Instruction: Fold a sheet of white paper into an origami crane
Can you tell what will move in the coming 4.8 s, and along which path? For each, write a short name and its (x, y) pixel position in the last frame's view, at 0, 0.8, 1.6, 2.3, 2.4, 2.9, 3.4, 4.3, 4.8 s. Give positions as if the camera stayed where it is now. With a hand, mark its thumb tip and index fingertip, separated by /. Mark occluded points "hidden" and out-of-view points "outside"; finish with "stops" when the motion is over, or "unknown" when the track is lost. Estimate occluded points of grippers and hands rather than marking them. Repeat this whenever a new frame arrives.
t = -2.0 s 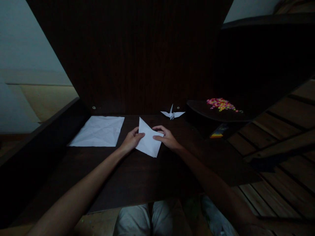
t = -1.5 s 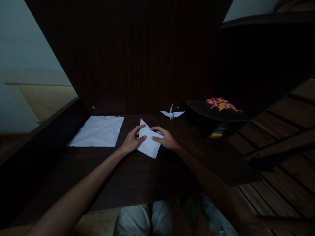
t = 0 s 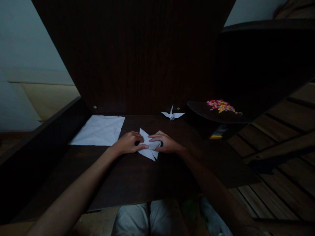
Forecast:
left hand: (148, 147)/(146, 145) (144, 142)/(143, 142) (144, 143)/(147, 141) (143, 142)/(142, 142) (143, 143)/(142, 142) (142, 143)/(143, 142) (143, 142)/(144, 140) (141, 142)/(145, 136) (142, 142)/(144, 137)
right hand: (153, 149)/(148, 143) (152, 143)/(151, 144) stops

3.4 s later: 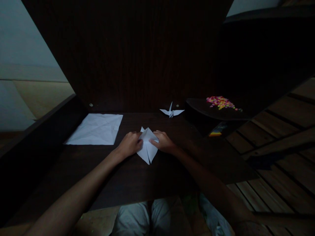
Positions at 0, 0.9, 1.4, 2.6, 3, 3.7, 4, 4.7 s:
left hand: (141, 140)/(142, 139) (140, 140)/(144, 134) (140, 141)/(143, 135) (144, 138)/(143, 137) (144, 140)/(143, 142) (145, 142)/(143, 145) (144, 142)/(142, 147) (142, 141)/(144, 140)

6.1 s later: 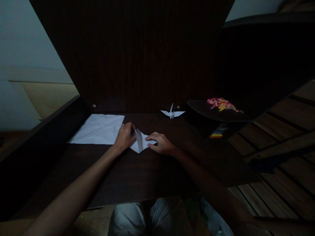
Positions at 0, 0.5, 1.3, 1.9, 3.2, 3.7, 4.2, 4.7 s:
partly folded white origami paper: (141, 141) (140, 139) (140, 136) (140, 135) (142, 134) (142, 136) (140, 138) (142, 135)
left hand: (134, 134)/(135, 129) (135, 128)/(136, 133) (139, 132)/(134, 137) (141, 131)/(139, 137) (142, 146)/(147, 142) (143, 142)/(142, 136) (143, 136)/(138, 140) (145, 147)/(144, 141)

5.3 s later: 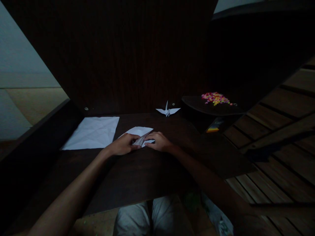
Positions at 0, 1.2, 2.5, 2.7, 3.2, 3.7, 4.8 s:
left hand: (142, 147)/(143, 144) (143, 147)/(142, 146) (149, 147)/(148, 145) (144, 143)/(146, 138) (136, 136)/(140, 135) (143, 139)/(145, 139) (142, 143)/(143, 136)
right hand: (146, 145)/(143, 142) (147, 142)/(142, 125) (151, 131)/(152, 123) (151, 130)/(152, 123) (146, 142)/(147, 122) (147, 143)/(142, 128) (150, 138)/(150, 137)

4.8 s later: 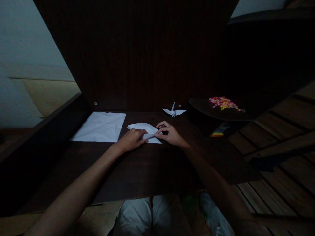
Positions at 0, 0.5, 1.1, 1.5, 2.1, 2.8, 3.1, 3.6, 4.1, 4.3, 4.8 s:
left hand: (147, 141)/(148, 134) (149, 136)/(149, 137) (150, 136)/(152, 134) (146, 134)/(150, 128) (139, 135)/(145, 127) (141, 141)/(147, 136) (147, 144)/(148, 139) (144, 136)/(145, 136) (143, 137)/(143, 137) (143, 139)/(144, 137) (143, 143)/(146, 142)
right hand: (156, 136)/(155, 136) (159, 137)/(159, 136) (162, 141)/(162, 140) (159, 143)/(160, 144) (160, 134)/(162, 136) (156, 137)/(155, 136) (154, 141)/(151, 139) (155, 142)/(148, 140) (151, 145)/(147, 141) stops

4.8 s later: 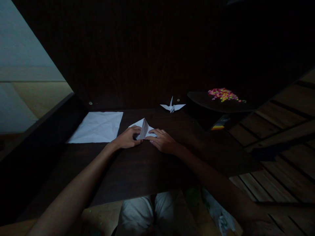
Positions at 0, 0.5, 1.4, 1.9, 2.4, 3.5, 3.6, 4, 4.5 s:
left hand: (142, 141)/(145, 139) (146, 139)/(148, 139) (145, 138)/(144, 140) (146, 138)/(148, 138) (149, 136)/(152, 133) stops
right hand: (151, 142)/(145, 139) (153, 141)/(150, 130) (152, 143)/(147, 141) (153, 144)/(145, 141) (157, 133)/(161, 122) (157, 133)/(156, 126) (157, 131)/(156, 129) (156, 130)/(157, 132) (157, 129)/(157, 132)

